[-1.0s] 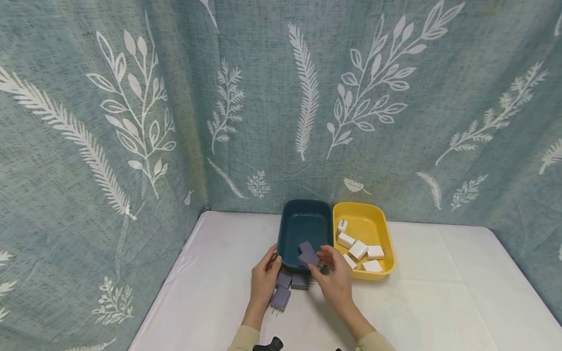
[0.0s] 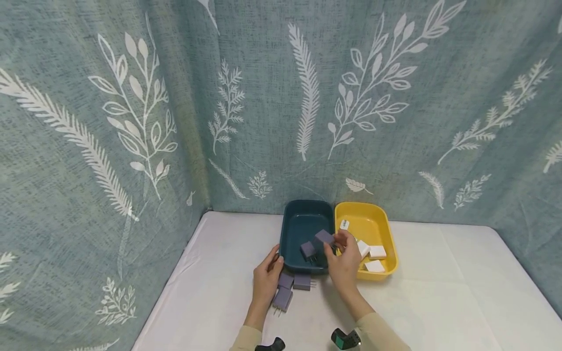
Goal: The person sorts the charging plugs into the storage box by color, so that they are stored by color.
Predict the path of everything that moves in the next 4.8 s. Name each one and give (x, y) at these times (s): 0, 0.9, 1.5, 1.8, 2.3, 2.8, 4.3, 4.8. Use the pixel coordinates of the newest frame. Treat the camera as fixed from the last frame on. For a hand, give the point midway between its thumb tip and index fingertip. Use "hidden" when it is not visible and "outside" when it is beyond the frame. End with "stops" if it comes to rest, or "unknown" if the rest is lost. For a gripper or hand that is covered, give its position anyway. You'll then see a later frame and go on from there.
right hand: (319, 234) (320, 240) (313, 251) (308, 259) (302, 275) (296, 278) (298, 278) (299, 269)

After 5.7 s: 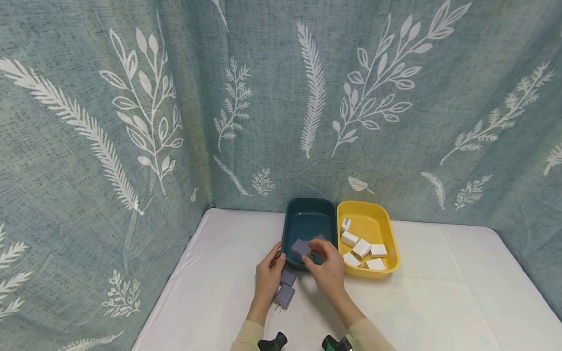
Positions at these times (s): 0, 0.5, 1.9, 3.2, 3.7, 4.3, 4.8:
purple charging plug: (288, 278) (288, 278) (288, 278) (291, 278) (299, 281) (301, 283) (303, 275)
right hand: (294, 247) (293, 240) (285, 271) (283, 274) (291, 277) (293, 279) (296, 274)

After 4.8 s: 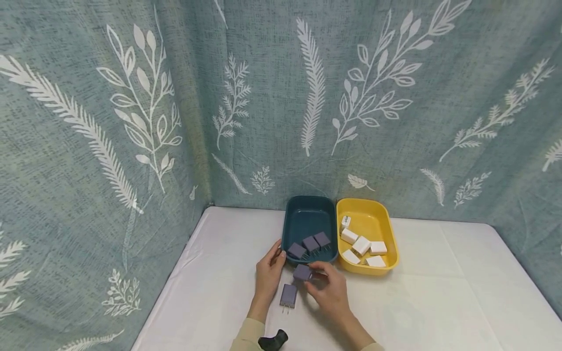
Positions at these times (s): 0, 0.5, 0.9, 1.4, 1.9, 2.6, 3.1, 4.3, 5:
purple charging plug: (303, 273) (304, 259) (305, 247) (302, 233) (306, 224) (311, 217) stops
right hand: (296, 271) (299, 258) (297, 246) (295, 232) (298, 228) (295, 237) (291, 250) (285, 282) (283, 284)

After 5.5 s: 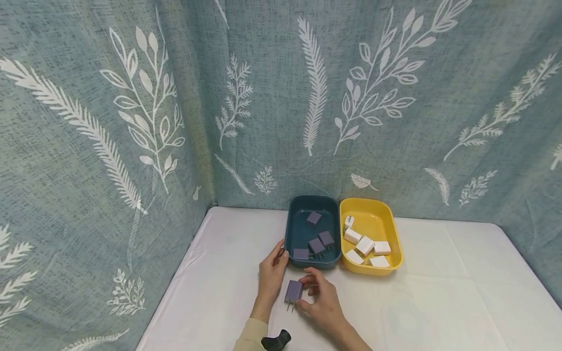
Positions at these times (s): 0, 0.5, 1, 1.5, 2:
purple charging plug: (293, 292) (295, 278) (301, 251) (301, 231) (300, 227)
right hand: (289, 283) (291, 270) (295, 246) (294, 227) (301, 221)

